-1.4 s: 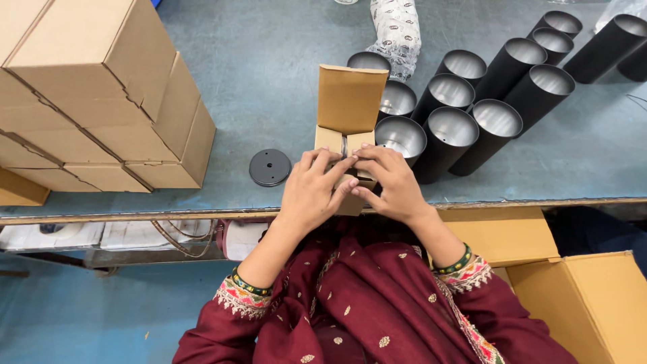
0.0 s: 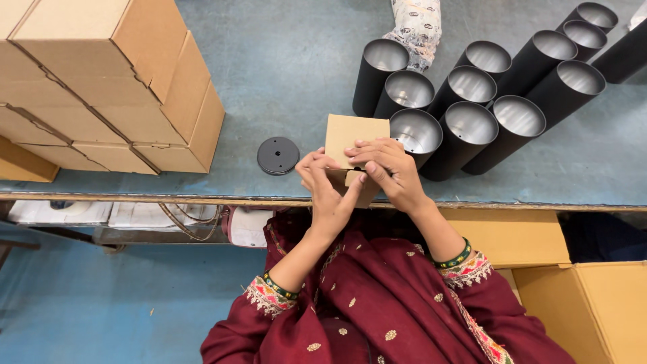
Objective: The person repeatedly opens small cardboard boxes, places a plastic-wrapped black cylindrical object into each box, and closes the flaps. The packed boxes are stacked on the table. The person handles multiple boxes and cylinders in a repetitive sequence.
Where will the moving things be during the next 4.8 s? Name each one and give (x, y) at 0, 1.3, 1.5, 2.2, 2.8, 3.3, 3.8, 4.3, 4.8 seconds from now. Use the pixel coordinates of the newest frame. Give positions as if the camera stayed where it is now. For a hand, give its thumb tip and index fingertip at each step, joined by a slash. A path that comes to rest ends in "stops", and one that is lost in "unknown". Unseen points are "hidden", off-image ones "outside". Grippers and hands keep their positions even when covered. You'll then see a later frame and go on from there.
small brown cardboard box: (354, 159) (371, 169) (315, 187) (54, 194) (77, 164) (94, 118) (83, 127) stops
stack of small cardboard boxes: (111, 86) (111, 86) (111, 86) (111, 86) (115, 55) (141, 14) (169, 69) stops
left hand: (362, 177)/(338, 163) (370, 195)/(382, 136) (312, 221)/(292, 157) (85, 215)/(11, 241) (112, 193)/(41, 205) (129, 151)/(65, 152) (104, 176)/(30, 184) (245, 243)/(223, 242) (276, 227)/(276, 221)
right hand: (367, 164)/(354, 162) (370, 202)/(365, 191) (398, 202)/(397, 183) (255, 227)/(239, 205) (166, 141)/(162, 125) (180, 100)/(178, 91) (266, 221)/(266, 224) (388, 284)/(386, 284) (460, 352)/(479, 349)

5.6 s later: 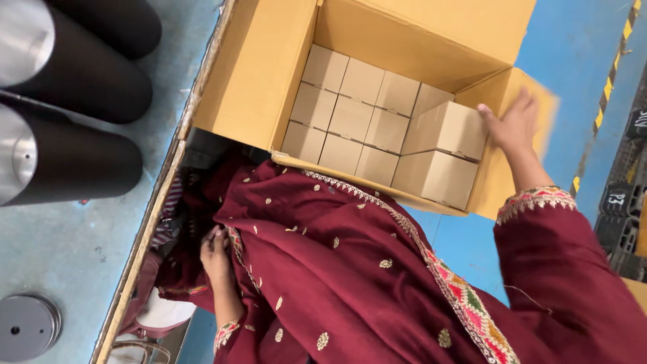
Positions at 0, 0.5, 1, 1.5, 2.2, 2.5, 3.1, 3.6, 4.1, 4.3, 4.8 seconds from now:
small brown cardboard box: (447, 130) (431, 121) (440, 115) (433, 122) (432, 126) (344, 91) (33, 249) (39, 251) (44, 252) (39, 238) (17, 225)
large yellow-brown carton: (389, 106) (318, 100) stops
left hand: (217, 229)/(216, 223) outside outside (166, 255)/(158, 238) (241, 221)/(241, 213) (250, 209)/(245, 202) (143, 212)/outside (123, 214)/(13, 259) (79, 245)/(58, 274) (65, 244)/(49, 270) (57, 248)/(43, 269)
right hand: (478, 109)/(501, 99) (437, 126)/(445, 93) (447, 94)/(461, 74) (453, 134)/(460, 92) (437, 111)/(438, 60) (394, 60)/outside outside outside outside outside outside

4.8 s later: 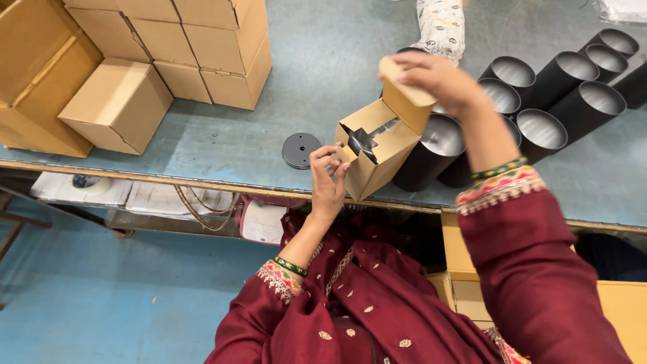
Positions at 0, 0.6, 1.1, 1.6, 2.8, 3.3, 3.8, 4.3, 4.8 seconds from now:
small brown cardboard box: (376, 150) (374, 149) (368, 153) (360, 145) (356, 144) (355, 145) (356, 145) stops
clear plastic bag: hidden hidden (365, 125) (365, 125) (366, 122) (365, 116) (366, 120) (381, 128) (378, 128)
left hand: (348, 163)/(336, 159) (357, 149)/(350, 124) (352, 100)/(348, 99) (313, 113)/(323, 114) (353, 134)/(343, 136) (368, 140)/(367, 143) (368, 147)/(364, 144) (378, 126)/(386, 128) (367, 132)/(355, 135)
right hand: (399, 84)/(386, 65) (439, 80)/(431, 62) (397, 165)/(384, 137) (394, 141)/(390, 119) (378, 157)/(389, 141) (383, 137)/(383, 128) (385, 134)/(384, 130) (402, 105)/(405, 104) (407, 128)/(411, 126)

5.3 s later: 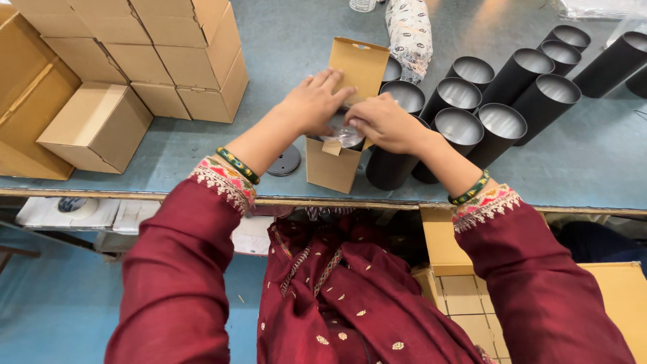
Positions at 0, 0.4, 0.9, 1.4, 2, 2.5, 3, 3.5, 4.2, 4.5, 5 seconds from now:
small brown cardboard box: (334, 150) (336, 150) (332, 150) (334, 150) (336, 146) (340, 146) (337, 144) (334, 142) (338, 139) stops
black metal cylinder: (346, 134) (340, 129) (331, 118) (437, 54) (413, 182) (394, 146) (398, 125) stops
clear plastic bag: (346, 131) (339, 125) (333, 103) (346, 107) (356, 127) (356, 122) (342, 125) (342, 125) hidden hidden hidden
left hand: (330, 132)/(354, 85) (334, 100)/(330, 69) (340, 161)/(315, 78) (348, 155)/(324, 75) (348, 132)/(336, 142) (346, 116)/(342, 108) (304, 109)/(306, 98) (326, 121)/(316, 91) (345, 132)/(341, 118) (337, 140)/(344, 131) (336, 136)/(345, 130)
right hand: (355, 124)/(350, 123) (362, 138)/(355, 130) (350, 139)/(352, 134) (495, 54)/(509, 32) (410, 195)/(417, 189) (391, 136)/(397, 126) (359, 157)/(375, 124) (351, 151)/(360, 131) (353, 160)/(357, 157) (350, 158)/(355, 147) (351, 153)/(350, 143)

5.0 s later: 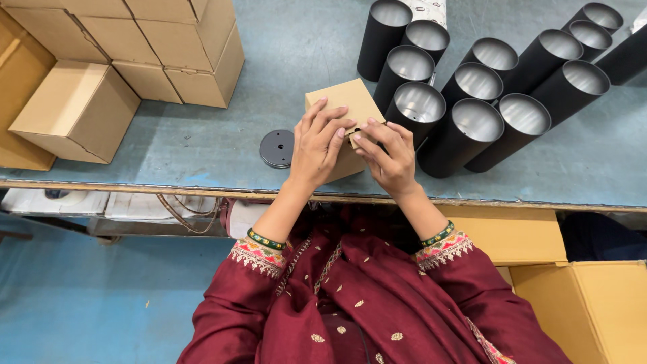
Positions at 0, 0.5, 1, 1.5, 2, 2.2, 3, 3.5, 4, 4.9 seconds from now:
small brown cardboard box: (342, 129) (342, 128) (285, 101) (1, 73) hidden hidden hidden hidden hidden hidden
left hand: (342, 130)/(352, 123) (357, 142)/(351, 115) (284, 129)/(247, 73) (59, 108)/outside (282, 168)/(263, 150) (332, 183)/(328, 164) (343, 179)/(329, 163) (341, 186)/(339, 172) (352, 187)/(352, 173) (352, 186)/(352, 172)
right hand: (358, 148)/(357, 138) (365, 127)/(372, 124) (416, 167)/(432, 154) (409, 208)/(419, 193) (446, 246)/(458, 239) (479, 286)/(499, 283) outside outside outside outside

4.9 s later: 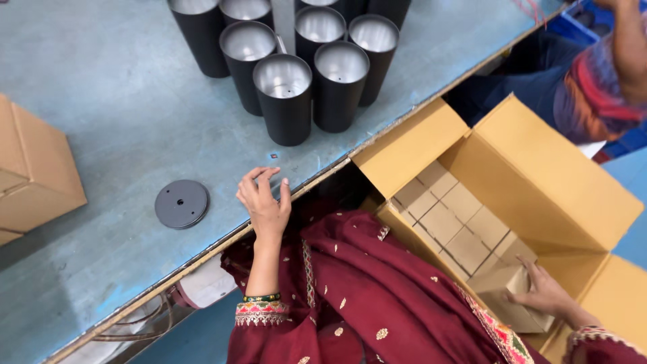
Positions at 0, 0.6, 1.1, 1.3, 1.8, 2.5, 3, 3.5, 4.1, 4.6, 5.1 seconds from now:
small brown cardboard box: (514, 297) (400, 173) (273, 153) (274, 154) (274, 153) (275, 152) (278, 145) (278, 151) (272, 136) (268, 137) (274, 154)
left hand: (285, 181)/(276, 169) (344, 216)/(312, 190) (294, 182)/(238, 165) (286, 179)/(243, 159) (288, 169)/(244, 157) (248, 175)/(226, 177) (242, 166)/(239, 150) (249, 122)/(236, 108) (209, 90)/(212, 86) (275, 100)/(279, 86) (258, 137)/(249, 139)
right hand: (497, 294)/(514, 250) (428, 179)/(436, 117) (255, 123)/(234, 108) (257, 124)/(238, 108) (257, 126)/(238, 108) (245, 142)/(234, 106) (310, 39)/(291, 36) (302, 130)/(291, 119) (304, 146)/(305, 127) (291, 106)/(292, 101) (284, 133)/(279, 127)

